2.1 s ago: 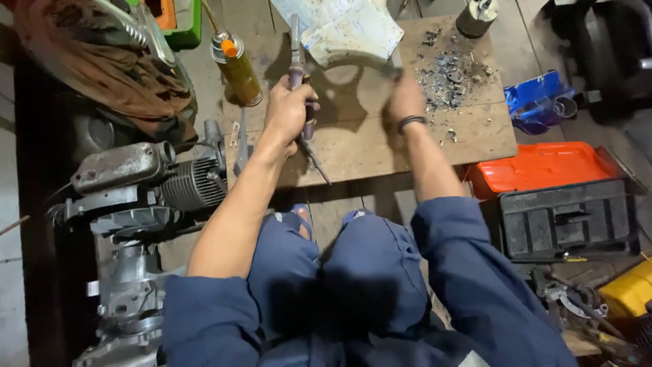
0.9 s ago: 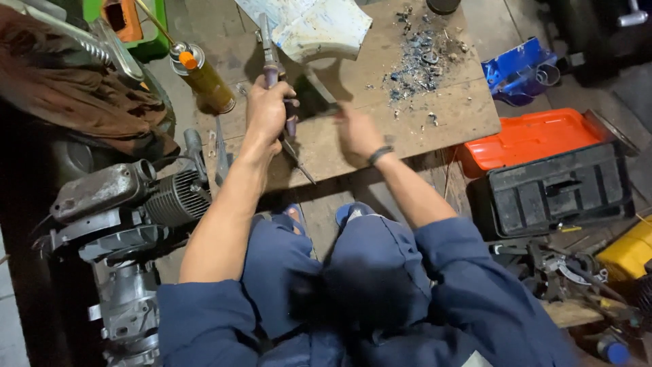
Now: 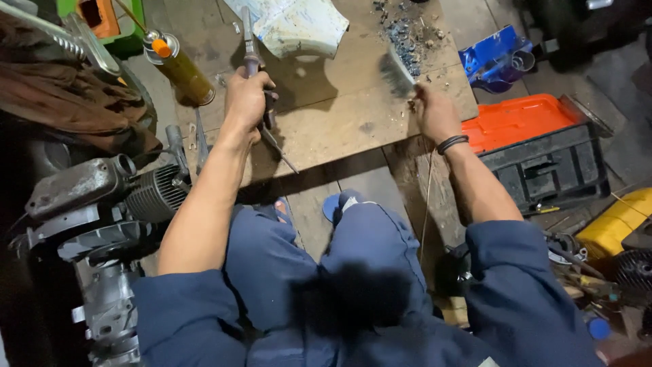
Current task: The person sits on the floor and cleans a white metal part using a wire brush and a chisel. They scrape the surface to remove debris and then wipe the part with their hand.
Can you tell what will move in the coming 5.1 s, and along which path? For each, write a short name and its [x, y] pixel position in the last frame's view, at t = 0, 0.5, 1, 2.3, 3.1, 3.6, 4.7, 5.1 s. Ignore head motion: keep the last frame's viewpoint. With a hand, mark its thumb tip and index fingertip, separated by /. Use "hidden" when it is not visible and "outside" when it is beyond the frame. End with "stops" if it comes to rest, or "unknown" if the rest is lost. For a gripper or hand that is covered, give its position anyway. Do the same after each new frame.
white metal handlebar cover: [293, 20] [308, 24] [315, 33] [311, 23] [278, 16] [269, 1] outside outside
red-handled wire brush: [406, 76] [393, 97] [414, 131] [389, 101] [366, 67] [302, 64] [382, 61] [385, 76]
dark-handled pliers: [252, 63] [263, 66] [270, 61] [268, 56] [242, 54] [240, 51] [242, 59] [258, 63]
left hand: [269, 82]/[265, 77] [278, 86]/[277, 76] [284, 82]/[283, 73] [283, 77]/[281, 68] [262, 71]/[257, 64] [262, 68]/[258, 64] [258, 83]/[252, 72] [267, 95]/[262, 80]
right hand: [417, 101]/[414, 85] [408, 117]/[402, 101] [429, 147]/[427, 130] [403, 117]/[399, 107] [378, 92]/[369, 77] [314, 92]/[310, 76] [392, 92]/[384, 70] [395, 108]/[394, 84]

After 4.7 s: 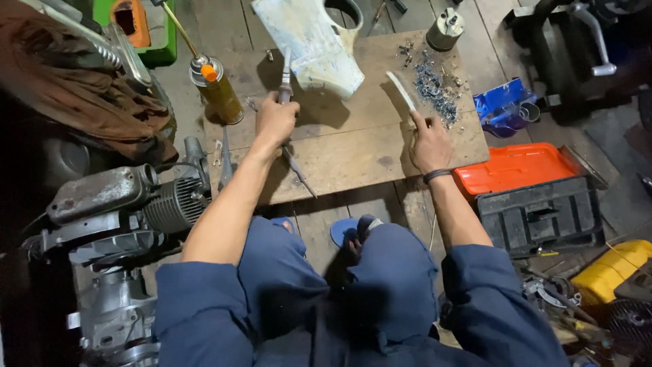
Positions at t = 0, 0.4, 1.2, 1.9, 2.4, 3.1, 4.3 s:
white metal handlebar cover: [311, 39] [352, 37] [356, 103] [351, 119] [353, 113] [343, 100] [336, 103]
red-handled wire brush: [410, 102] [410, 115] [415, 123] stops
dark-handled pliers: [285, 90] [301, 96] [285, 106] [288, 113] [278, 109] [302, 122] [291, 140]
left hand: [298, 114]/[292, 102] [306, 126]/[301, 111] [301, 113]/[305, 110] [309, 124]/[310, 125] [303, 112]/[306, 114] [314, 148]/[305, 144] [285, 152]/[280, 156]
right hand: [416, 132]/[412, 111] [418, 146]/[418, 124] [435, 157]/[441, 142] [426, 163]/[432, 146] [425, 165]/[434, 146] [424, 165]/[434, 147] [373, 161]/[365, 155]

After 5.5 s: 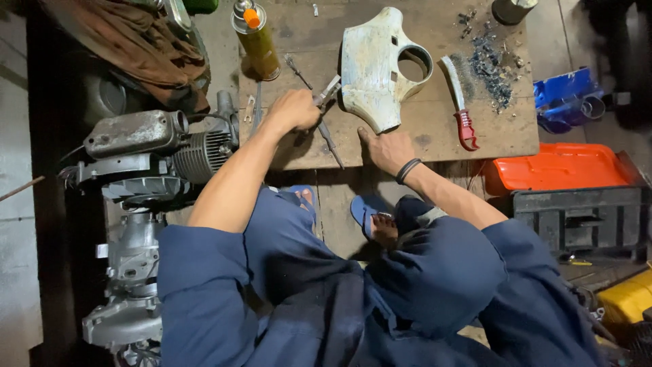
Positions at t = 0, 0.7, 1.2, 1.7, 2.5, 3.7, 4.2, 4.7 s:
dark-handled pliers: [321, 99] [322, 97] [320, 97] [320, 90] [348, 78] [385, 119] [379, 117] [386, 116]
left hand: [311, 114]/[307, 114] [311, 113]/[306, 113] [310, 115]/[306, 112] [302, 109]/[308, 109] [354, 92]/[349, 87] [365, 106]/[358, 94] [354, 104]/[354, 93] [348, 88]/[343, 82]
right hand: [378, 145]/[360, 132] [384, 149]/[383, 147] [382, 147]/[383, 147] [512, 60]/[518, 42] [413, 85]/[429, 71] [394, 132]/[398, 120] [391, 134]/[397, 121] [395, 133]/[404, 119]

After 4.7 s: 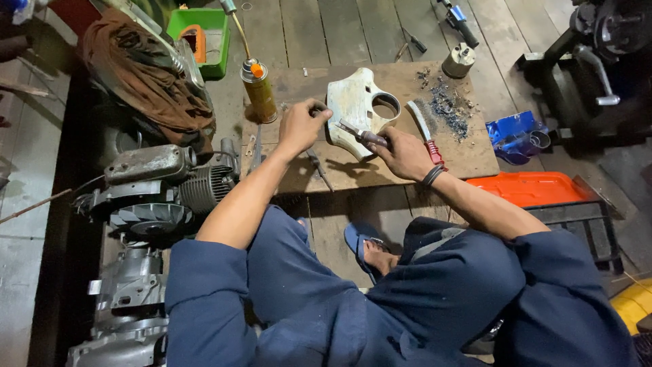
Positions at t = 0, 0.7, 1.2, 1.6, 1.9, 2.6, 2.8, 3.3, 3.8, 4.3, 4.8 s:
dark-handled pliers: [365, 136] [362, 136] [369, 146] [375, 145] [374, 145] [379, 145] [381, 147] [383, 149] [386, 149] [426, 71] [412, 90]
left hand: [333, 114]/[328, 111] [334, 123]/[333, 122] [365, 133]/[365, 126] [360, 139]/[360, 130] [355, 143]/[356, 134] [357, 144]/[357, 137] stops
right hand: [373, 148]/[379, 139] [373, 149]/[377, 138] [358, 153]/[377, 156] [361, 147]/[377, 157] [360, 152]/[377, 161] [366, 156]/[377, 157] [368, 155]/[374, 152] [367, 153]/[370, 144] [370, 154]/[375, 146] [425, 76]/[416, 68] [423, 82]/[422, 80]

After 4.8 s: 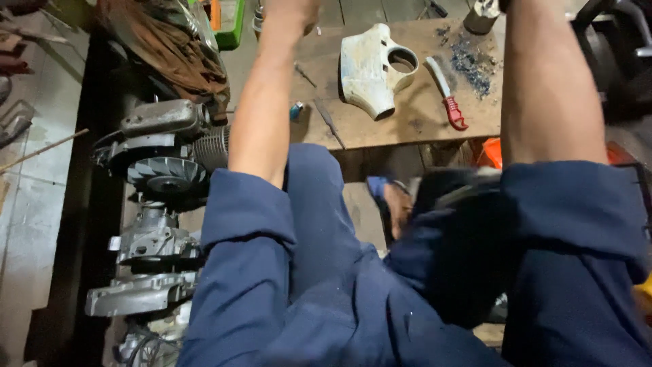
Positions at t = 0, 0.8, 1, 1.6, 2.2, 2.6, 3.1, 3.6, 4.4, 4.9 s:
dark-handled pliers: [426, 23] [408, 58] [405, 85] [405, 100] [403, 81] [412, 98] [421, 95] [411, 97] stops
right hand: [438, 11]/[437, 10] [395, 76]/[415, 79] [395, 92]/[412, 99] [399, 114]/[403, 104] [398, 94]/[403, 87] [417, 107]/[414, 96] [425, 107]/[423, 97] [414, 105]/[411, 94] [414, 108]/[420, 101] [414, 106]/[424, 100]

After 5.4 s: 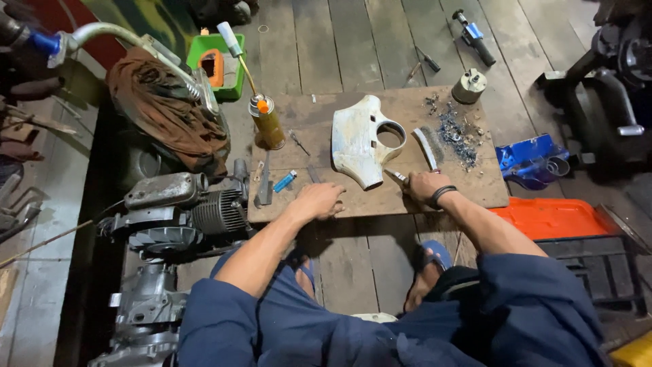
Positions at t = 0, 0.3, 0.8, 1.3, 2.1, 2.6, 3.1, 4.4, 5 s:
dark-handled pliers: [403, 179] [406, 157] [370, 177] [375, 182] [377, 185] [377, 186] [376, 185] [378, 189] [381, 189]
left hand: [343, 208]/[340, 195] [350, 191]/[343, 190] [354, 178]/[350, 167] [361, 185]/[357, 179] [360, 186]/[359, 181] [361, 186]/[359, 180] [361, 186]/[358, 180] [362, 189]/[358, 186] [365, 190]/[364, 187]
right hand: [409, 186]/[414, 183] [399, 174]/[409, 163] [372, 189]/[368, 172] [379, 192]/[373, 173] [377, 197]/[379, 180] [377, 196]/[379, 180] [380, 195]/[377, 182] [380, 198]/[375, 184] [385, 200]/[380, 184]

